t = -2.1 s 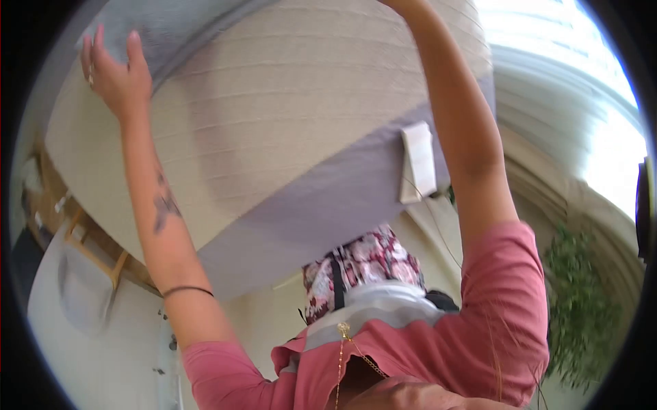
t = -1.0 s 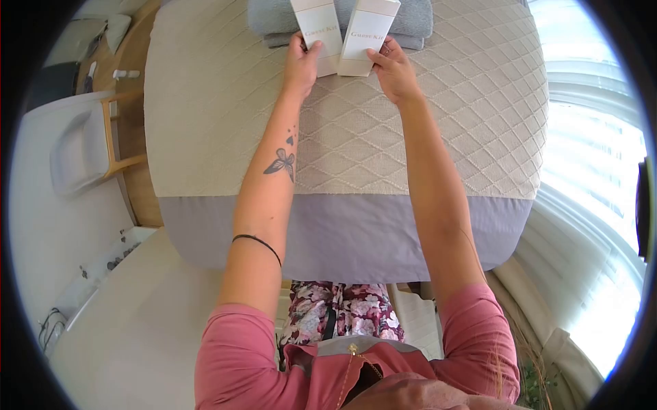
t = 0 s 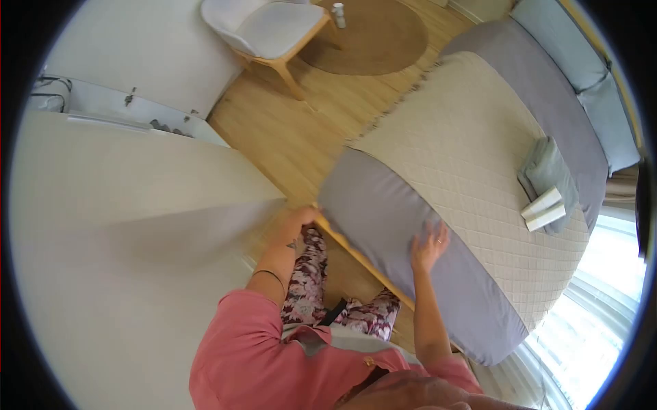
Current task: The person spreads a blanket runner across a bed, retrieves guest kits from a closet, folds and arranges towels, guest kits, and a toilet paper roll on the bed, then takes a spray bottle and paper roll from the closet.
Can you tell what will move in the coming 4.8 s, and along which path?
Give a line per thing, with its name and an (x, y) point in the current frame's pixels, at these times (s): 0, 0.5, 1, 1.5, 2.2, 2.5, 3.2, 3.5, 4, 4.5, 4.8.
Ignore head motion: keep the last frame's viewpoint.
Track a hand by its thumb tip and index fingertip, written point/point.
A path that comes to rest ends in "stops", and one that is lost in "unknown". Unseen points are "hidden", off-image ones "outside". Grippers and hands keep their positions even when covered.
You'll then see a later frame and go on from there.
left hand: (322, 209)/(315, 208) (248, 144)/(244, 142) (118, 84)/(105, 85) (92, 103)/(86, 110) (83, 124)/(88, 125) (83, 131)/(83, 139) (73, 128)/(70, 135) (75, 134)/(71, 140) (76, 140)/(72, 148) (78, 152)/(76, 155) (75, 150)/(73, 155)
right hand: (418, 237)/(430, 222) (262, 163)/(261, 163) (260, 24)/(261, 28) (117, 76)/(117, 79) (92, 116)/(91, 117) (94, 122)/(93, 121) (72, 119)/(72, 119) (76, 133)/(68, 133) (78, 140)/(73, 142) (70, 131)/(66, 131) (74, 135)/(69, 137)

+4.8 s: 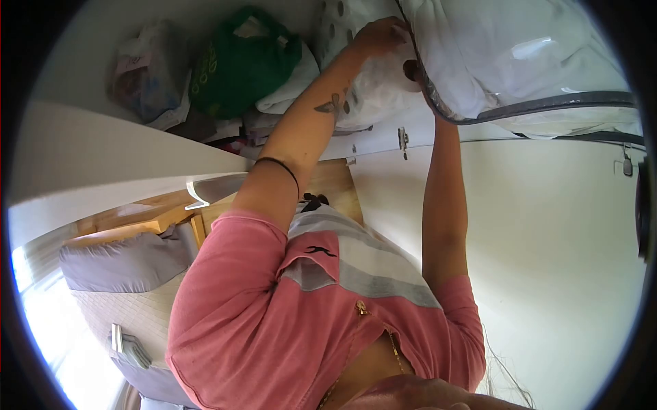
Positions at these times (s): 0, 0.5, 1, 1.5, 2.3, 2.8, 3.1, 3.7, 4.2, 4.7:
toilet paper roll: (411, 71) (411, 71) (411, 71) (402, 79) (404, 81) (416, 81) (420, 91) (377, 163) (191, 312) (145, 360)
left hand: (402, 40)/(404, 29) (395, 51)/(396, 42) (383, 40)/(385, 35) (392, 61)/(393, 46) (402, 68)/(404, 58) (390, 57)/(397, 44) (389, 69)/(400, 51) (329, 155)/(339, 136) (180, 316)/(190, 300) (144, 370)/(145, 359)
right hand: (421, 66)/(436, 53) (449, 52)/(464, 44) (441, 43)/(455, 34) (435, 37)/(447, 27) (436, 40)/(446, 26) (423, 70)/(437, 53) (426, 67)/(438, 54) (398, 161)/(393, 145) (183, 311)/(182, 303) (132, 357)/(135, 352)

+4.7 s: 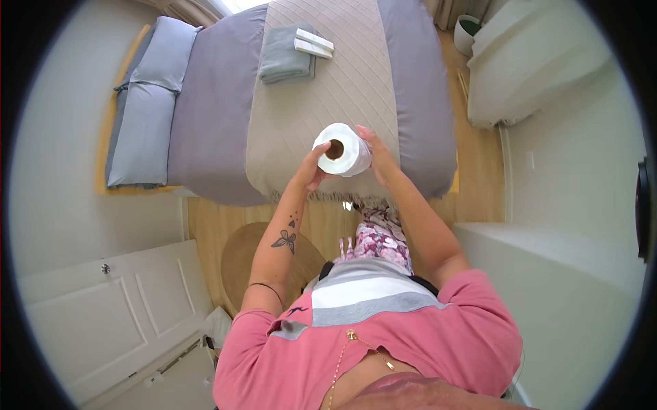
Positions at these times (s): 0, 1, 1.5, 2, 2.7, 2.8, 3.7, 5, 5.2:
toilet paper roll: (342, 151) (324, 65) (325, 60) (326, 61) (315, 63) (315, 63) hidden hidden hidden
white spray bottle: hidden hidden (274, 309) (274, 309) (274, 309) (274, 309) (274, 309) (268, 381) (341, 409)
left hand: (327, 143)/(336, 141) (314, 60)/(316, 64) (319, 61)/(308, 57) (325, 66)/(325, 58) (298, 266)/(294, 269) (298, 288)/(297, 292) (270, 307)/(277, 310) (328, 338)/(329, 334) (420, 396)/(422, 389)
right hand: (363, 135)/(356, 131) (343, 68)/(347, 64) (333, 72)/(341, 60) (345, 75)/(349, 67) (350, 211)/(344, 204) (344, 220)/(338, 218) (228, 293)/(229, 294) (270, 404)/(275, 401) outside

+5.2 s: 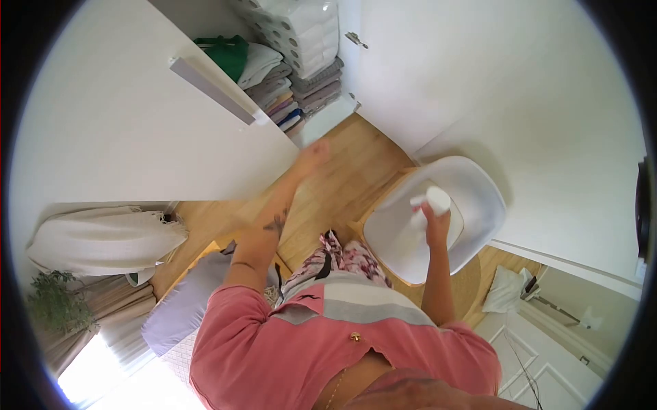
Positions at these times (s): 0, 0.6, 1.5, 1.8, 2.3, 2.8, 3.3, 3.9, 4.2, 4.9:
white spray bottle: (429, 207) (349, 52) (317, 25) (317, 24) (322, 16) (325, 12) (317, 26) (357, 21) (318, 12) (319, 26)
left hand: (330, 149)/(329, 147) outside outside outside outside outside (293, 3)/outside (289, 6)/outside (288, 7)/outside outside
right hand: (423, 204)/(425, 200) (333, 31)/(339, 30) (299, 11)/outside (301, 9)/outside (306, 1)/outside outside (294, 8)/outside (298, 2)/outside outside (294, 9)/(306, 10)

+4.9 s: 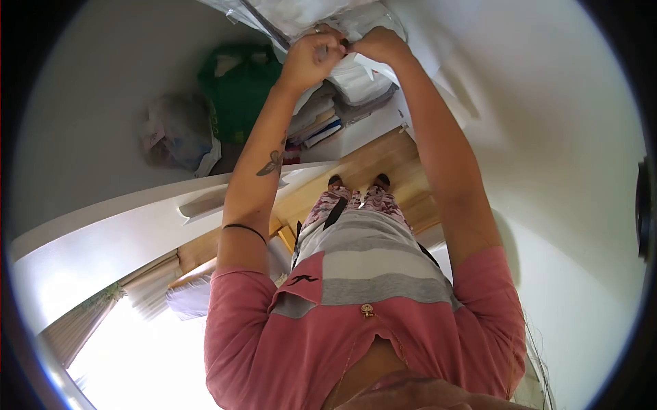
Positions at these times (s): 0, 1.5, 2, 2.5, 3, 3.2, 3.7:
toilet paper roll: (345, 46) (390, 41) (427, 316) (409, 402) (473, 364) (495, 371) (532, 329)
white spray bottle: (381, 71) hidden hidden outside outside outside (534, 395)
left hand: (344, 51)/(337, 52) (356, 17)/(362, 14) (419, 288)/(452, 247) (416, 396)/(422, 385) (474, 365)/(473, 358) (495, 373)/(494, 365) (532, 332)/(533, 323)
right hand: (346, 53)/(364, 46) (410, 62)/(419, 63) (417, 333)/(426, 330) outside outside outside (537, 394)/(537, 394)

